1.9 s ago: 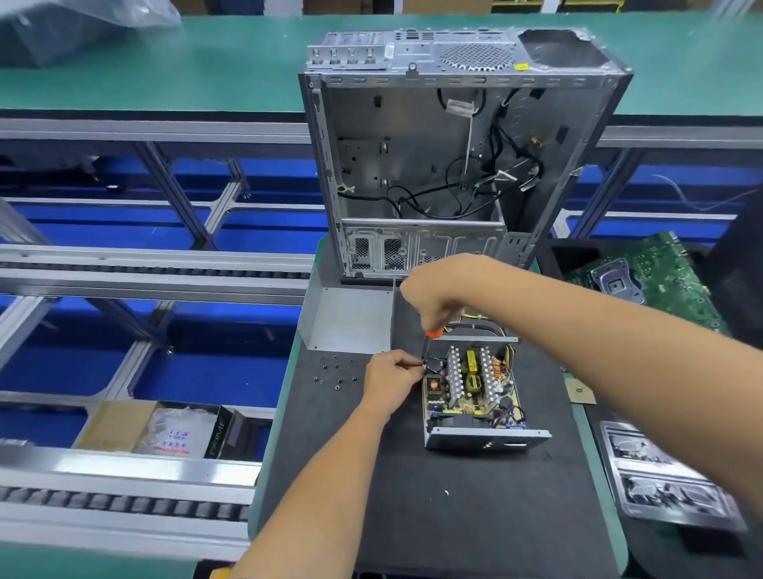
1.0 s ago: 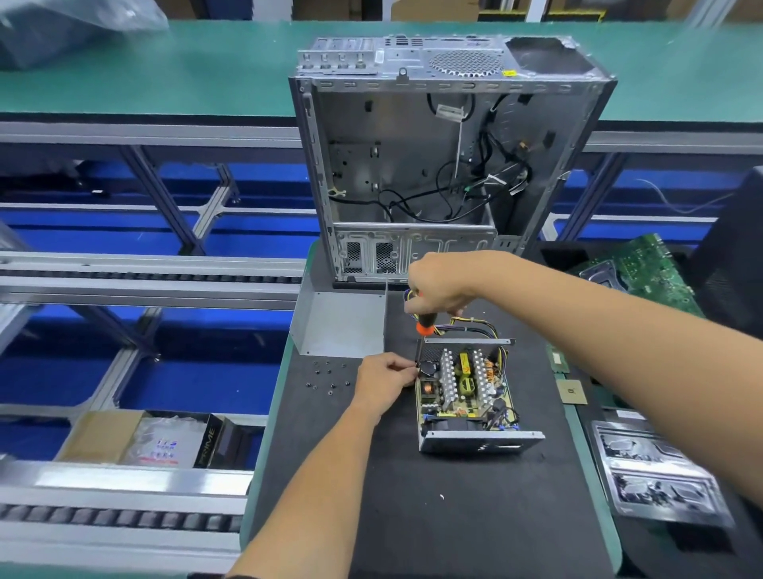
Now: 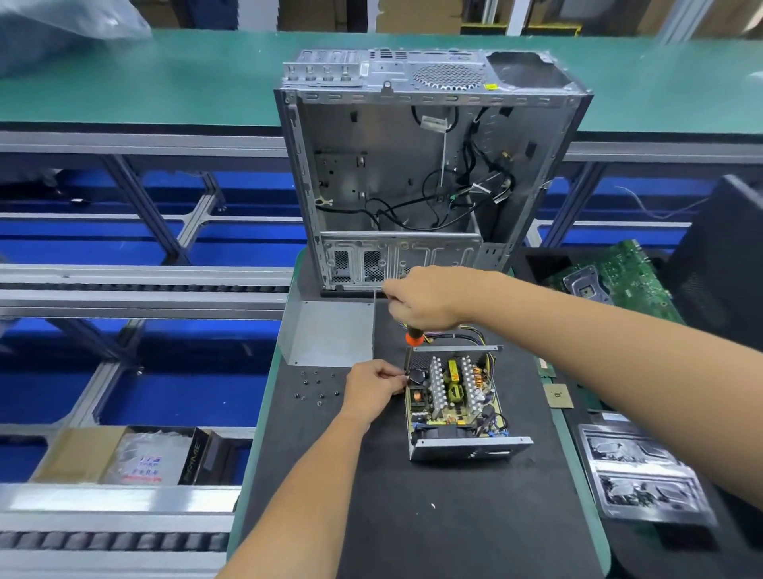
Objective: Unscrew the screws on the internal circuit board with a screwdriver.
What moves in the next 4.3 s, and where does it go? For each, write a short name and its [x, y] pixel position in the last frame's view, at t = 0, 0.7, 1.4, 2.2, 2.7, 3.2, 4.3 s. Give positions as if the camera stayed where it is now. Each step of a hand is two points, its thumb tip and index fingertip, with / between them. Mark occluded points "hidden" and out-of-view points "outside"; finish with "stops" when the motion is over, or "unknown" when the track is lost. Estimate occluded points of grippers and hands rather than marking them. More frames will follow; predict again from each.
right hand: [398, 311]/[404, 307] [415, 327]/[398, 319] [414, 321]/[398, 318] [419, 325]/[402, 325] [413, 337]/[410, 325] [406, 320]/[425, 315] [419, 313]/[423, 309]

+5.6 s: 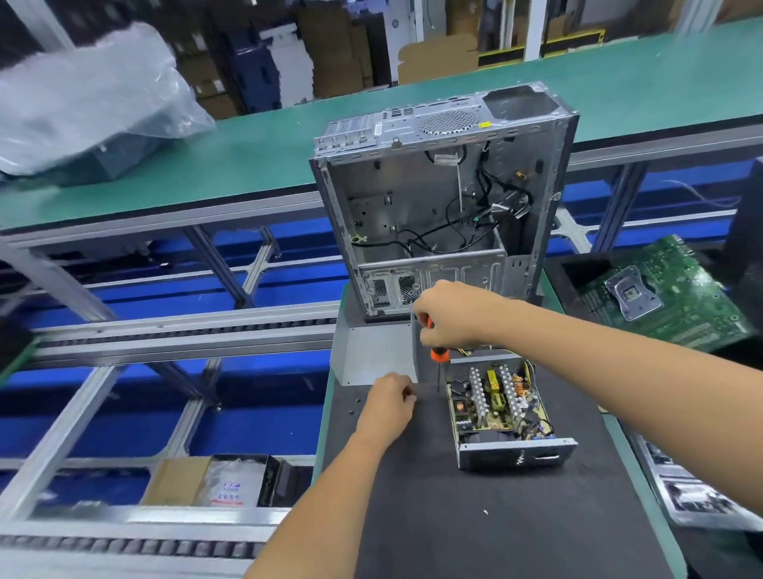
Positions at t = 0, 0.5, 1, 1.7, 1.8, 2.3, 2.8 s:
orange and black screwdriver: [440, 353] [444, 360] [451, 363] [455, 386] [456, 385] [460, 351] [465, 362]
left hand: [408, 394]/[411, 397] [367, 398]/[376, 401] [396, 388]/[405, 391] [452, 430]/[444, 430] [451, 426]/[444, 423] [451, 429]/[449, 427] [455, 439]/[456, 436]
right hand: [432, 328]/[444, 322] [435, 337]/[443, 334] [442, 339]/[448, 336] [441, 375]/[456, 363] [441, 370]/[454, 358] [450, 360]/[461, 346] [454, 371]/[464, 359]

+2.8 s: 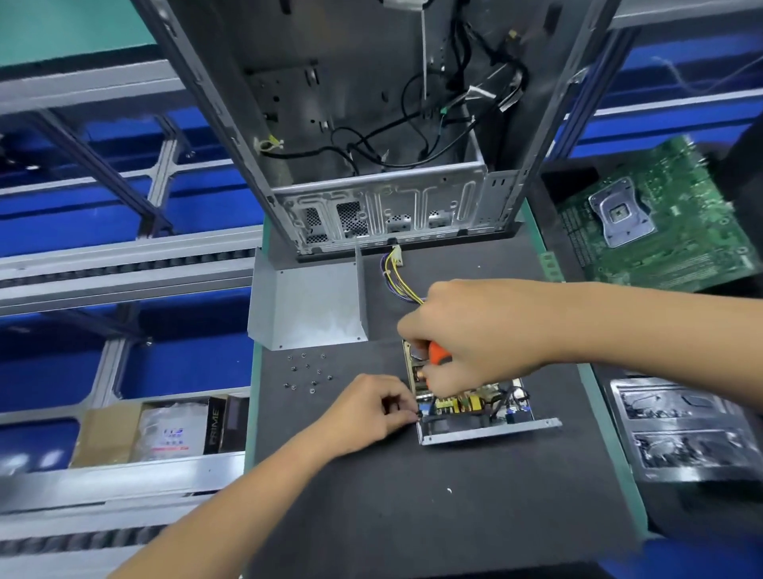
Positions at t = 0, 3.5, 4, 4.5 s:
orange and black screwdriver: [436, 356] hidden [418, 395] [425, 391]

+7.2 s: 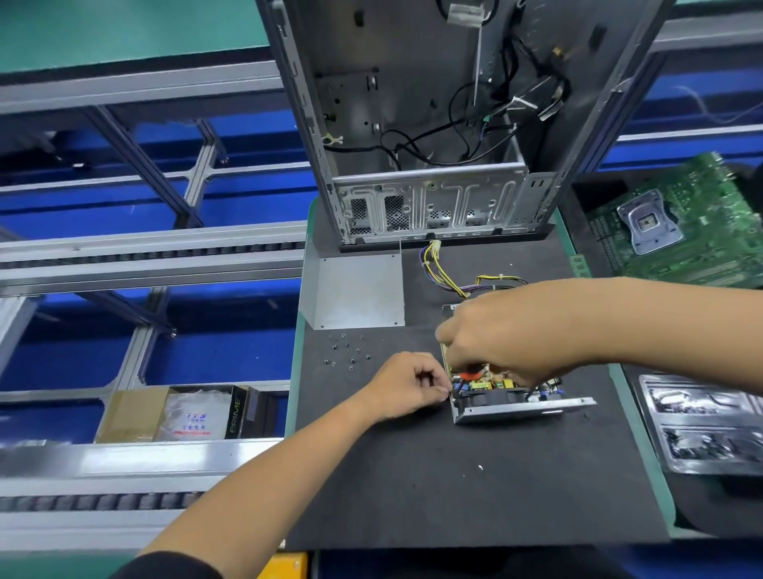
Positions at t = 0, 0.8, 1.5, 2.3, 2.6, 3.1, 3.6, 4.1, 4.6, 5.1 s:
orange and black screwdriver: [469, 375] [475, 380] [463, 368] [479, 379] [485, 379] [484, 376] [484, 373] [475, 375] [481, 375] [484, 372]
left hand: [441, 391]/[446, 388] [446, 390]/[454, 396] [449, 391]/[455, 394] [452, 392]/[460, 401] [448, 392]/[456, 399] stops
right hand: [483, 363]/[482, 368] [454, 363]/[466, 342] [456, 375]/[455, 357] [454, 353]/[458, 335] [495, 370]/[474, 372] [454, 366]/[467, 341] [461, 352]/[468, 334] [477, 357]/[470, 360] [495, 356]/[479, 367] [491, 361]/[490, 357]

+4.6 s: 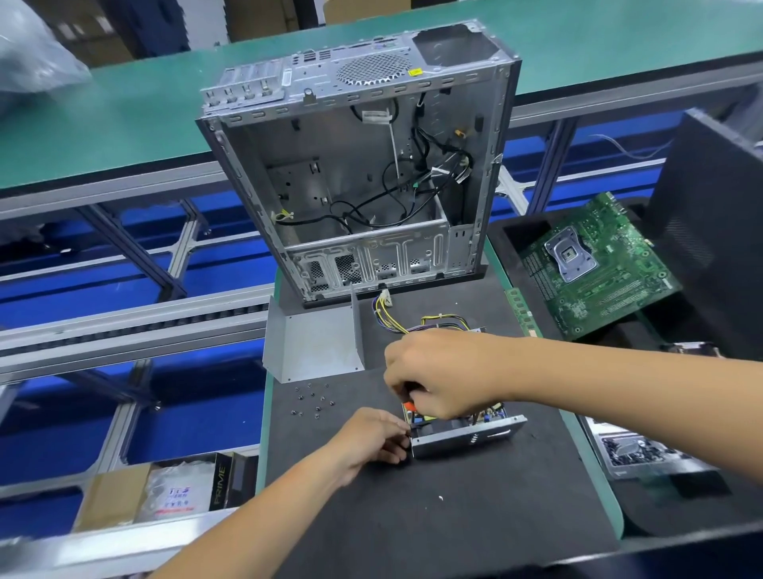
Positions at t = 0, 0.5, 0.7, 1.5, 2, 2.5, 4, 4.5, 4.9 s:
orange and black screwdriver: [409, 404] [408, 401] [408, 399] [412, 412] [413, 384] [418, 390] [424, 393] stops
open power supply with circuit board: [459, 414] [459, 414] [459, 414] [459, 414] [459, 414] [459, 414] [454, 399] stops
right hand: [417, 386]/[408, 397] [416, 391]/[411, 387] [415, 390]/[413, 384] [417, 408]/[404, 404] [401, 397]/[415, 389] [434, 377]/[418, 388] [429, 384]/[419, 378] [421, 377]/[425, 370] [427, 372]/[433, 368]

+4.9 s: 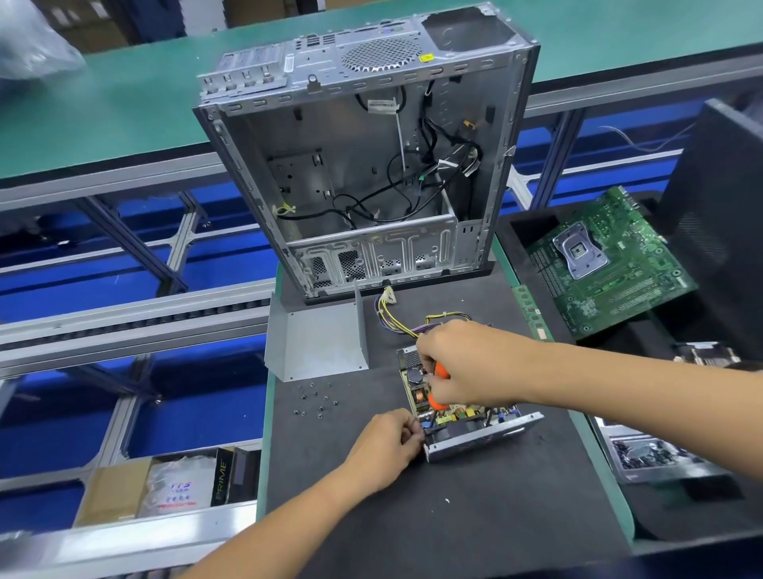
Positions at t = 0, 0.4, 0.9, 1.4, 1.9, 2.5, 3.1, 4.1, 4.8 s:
orange and black screwdriver: [438, 395] [432, 399] [424, 405] [411, 417] [427, 407] [425, 402] [420, 391] [417, 359] [509, 285]
open power supply with circuit board: [464, 407] [452, 396] [449, 399] [456, 397] [463, 397] stops
left hand: [417, 434]/[417, 438] [410, 440]/[412, 447] [413, 436]/[418, 437] [416, 433]/[419, 438] [410, 432]/[421, 436] [407, 430]/[415, 431] [415, 428]/[412, 418] [335, 382]/[350, 381] [456, 314]/[456, 314]
right hand: [436, 375]/[443, 371] [422, 389]/[427, 388] [422, 379]/[422, 377] [401, 396]/[409, 391] [419, 391]/[428, 382] [422, 386]/[431, 375] [413, 386]/[421, 370] [408, 349]/[413, 339] [496, 264]/[530, 253]

